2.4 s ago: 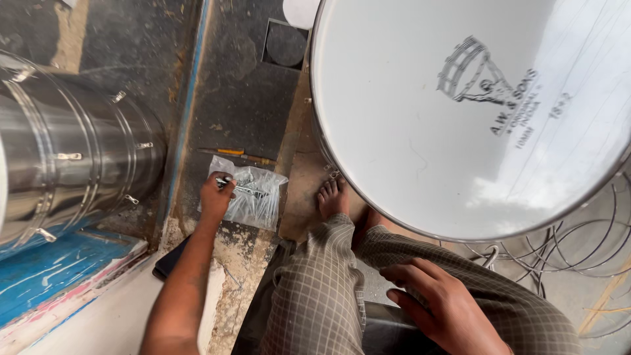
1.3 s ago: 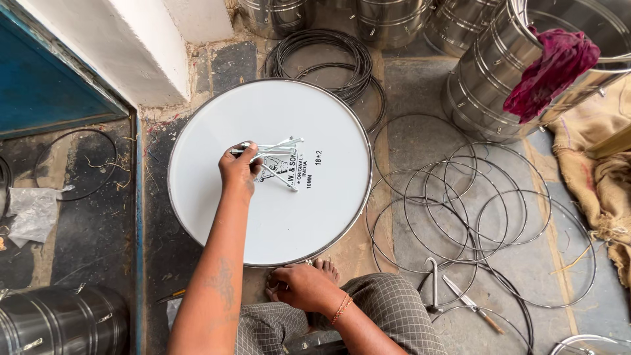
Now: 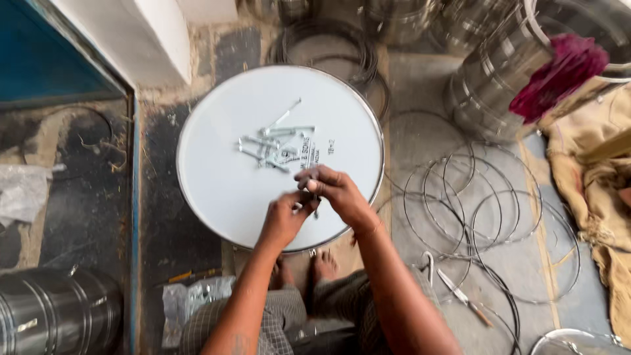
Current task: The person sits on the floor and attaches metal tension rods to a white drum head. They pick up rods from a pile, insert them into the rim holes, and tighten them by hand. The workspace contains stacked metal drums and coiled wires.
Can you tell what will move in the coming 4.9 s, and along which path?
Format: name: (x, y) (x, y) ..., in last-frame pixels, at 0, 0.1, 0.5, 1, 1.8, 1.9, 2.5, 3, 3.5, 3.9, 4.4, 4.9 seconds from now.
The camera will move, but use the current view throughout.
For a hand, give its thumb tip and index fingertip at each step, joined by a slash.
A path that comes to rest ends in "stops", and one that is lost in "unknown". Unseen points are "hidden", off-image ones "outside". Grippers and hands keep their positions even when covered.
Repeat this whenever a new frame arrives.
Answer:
hooked metal tension rod: (312, 195) (312, 197) (273, 184) (273, 188) (285, 193) (286, 193) (283, 193) (341, 205) (333, 266) (390, 210) (382, 196) (379, 196)
left hand: (316, 208)/(313, 204) (314, 207)/(312, 200) (284, 189)/(279, 192) (285, 191)/(281, 196) (294, 197)/(290, 198) (295, 199)/(290, 201) (295, 199)/(290, 198) (327, 217)/(315, 201) (313, 212)/(307, 210) (323, 214)/(316, 211) (330, 215)/(324, 212) (363, 217)/(359, 202)
right hand: (311, 188)/(304, 186) (305, 192)/(299, 191) (312, 215)/(300, 198) (317, 216)/(300, 206) (297, 222)/(304, 210) (298, 220)/(301, 209) (308, 211)/(311, 204) (339, 208)/(342, 198) (339, 274)/(342, 266) (389, 212)/(396, 212) (379, 199)/(386, 197) (375, 200)/(380, 195)

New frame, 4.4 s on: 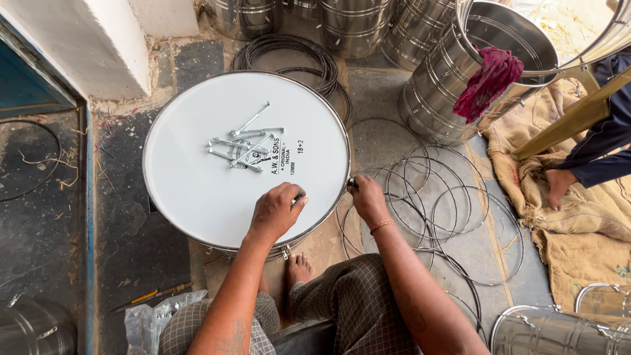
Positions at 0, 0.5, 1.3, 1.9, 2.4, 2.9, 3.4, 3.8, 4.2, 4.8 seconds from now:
left hand: (305, 199)/(299, 197) (335, 202)/(330, 188) (345, 188)/(338, 183) (350, 184)/(343, 178) (353, 183)/(345, 180) (353, 181)/(346, 176) (347, 183)/(344, 179) (345, 183)/(342, 178) (345, 183)/(342, 179) (350, 181)/(344, 179)
right hand: (349, 187)/(355, 185) (345, 187)/(350, 183) (347, 190)/(354, 184) (338, 213)/(338, 212) (335, 207)/(341, 195) (337, 207)/(343, 194) (336, 205)/(341, 195) (339, 204)/(342, 193) (338, 208)/(345, 196) (348, 200)/(348, 195)

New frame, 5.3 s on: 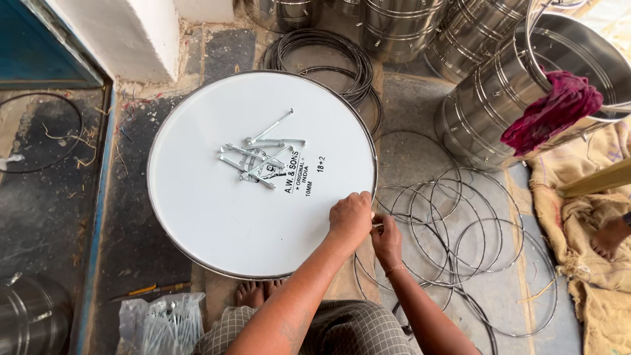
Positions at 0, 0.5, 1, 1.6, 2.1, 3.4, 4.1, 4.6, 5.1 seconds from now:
hooked metal tension rod: (374, 215) hidden hidden hidden hidden (339, 116) stops
left hand: (371, 211)/(363, 207) (371, 210)/(363, 206) (369, 211)/(362, 208) (368, 211)/(363, 208) (370, 207)/(362, 206) (203, 255)/(203, 265) (272, 303)/(273, 315) (185, 261)/(188, 258) (222, 275)/(221, 276)
right hand: (369, 227)/(373, 218) (356, 230)/(362, 225) (356, 229)/(360, 225) (356, 230)/(361, 224) (354, 230)/(359, 224) (356, 226)/(355, 221) (376, 179)/(371, 182) (350, 247)/(347, 248) (364, 224)/(364, 230)

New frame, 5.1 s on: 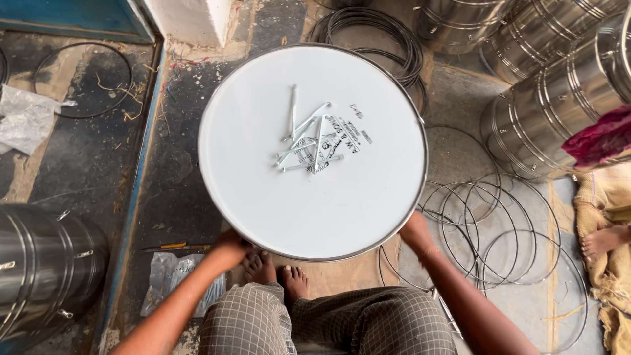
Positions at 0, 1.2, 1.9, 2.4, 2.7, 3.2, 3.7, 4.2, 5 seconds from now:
hooked metal tension rod: hidden (311, 147) (294, 138) (294, 138) (304, 145) (312, 152) (311, 152) (315, 155) (350, 153)
left hand: (253, 245)/(251, 246) (324, 155)/(317, 158) (312, 142)/(308, 148) (312, 143)/(309, 149) (319, 151)/(313, 155) (326, 159)/(317, 161) (325, 157)/(316, 160) (329, 162)/(319, 163) (353, 167)/(339, 167)
right hand: (396, 217)/(395, 223) (323, 171)/(328, 165) (334, 179)/(325, 155) (336, 176)/(328, 156) (327, 172)/(324, 156) (315, 187)/(330, 177) (319, 185)/(325, 177) (317, 190)/(332, 181) (349, 159)/(351, 153)

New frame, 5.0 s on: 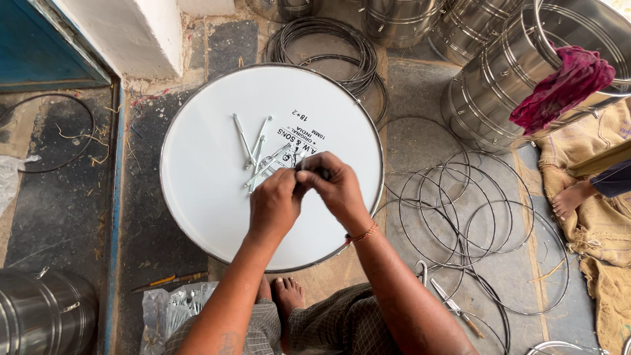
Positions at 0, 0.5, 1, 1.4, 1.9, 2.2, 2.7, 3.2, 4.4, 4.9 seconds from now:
hooked metal tension rod: (301, 168) (418, 154) (388, 171) (372, 173) (377, 184) (374, 184) (376, 181) (378, 178) hidden (377, 178)
left hand: (308, 180)/(295, 182) (333, 156)/(320, 149) (354, 154)/(344, 152) (371, 176)/(364, 165) (372, 190)/(375, 169) (381, 193)/(378, 172) (374, 190)/(379, 172) (377, 192)/(376, 170) stops
right hand: (299, 175)/(302, 168) (420, 150)/(425, 150) (383, 175)/(387, 172) (376, 180)/(379, 174) (378, 197)/(379, 189) (368, 197)/(367, 198) (367, 194)/(370, 182) (364, 192)/(371, 179) (368, 188)/(369, 177) (372, 186)/(377, 170)

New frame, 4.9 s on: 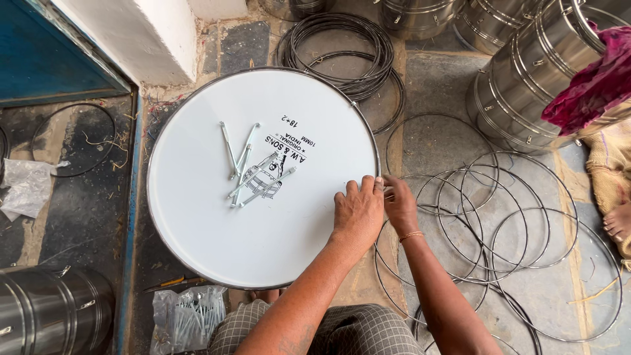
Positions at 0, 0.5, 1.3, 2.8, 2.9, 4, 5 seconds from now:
steel drum with white head: (263, 177) (263, 177) (263, 177) (263, 177) (263, 177) (263, 177) (278, 166)
hooked metal tension rod: (383, 187) (382, 187) hidden hidden hidden (394, 187) (354, 152)
left hand: (372, 207)/(375, 178) (373, 204)/(376, 179) (369, 209)/(373, 180) (369, 206)/(371, 179) (368, 208)/(371, 180) (363, 197)/(370, 172) (195, 222)/(195, 213)
right hand: (380, 194)/(386, 177) (388, 193)/(395, 182) (372, 200)/(370, 192) (373, 195)/(364, 184) (373, 195)/(365, 184) (394, 177)/(393, 182) (357, 167)/(357, 157)

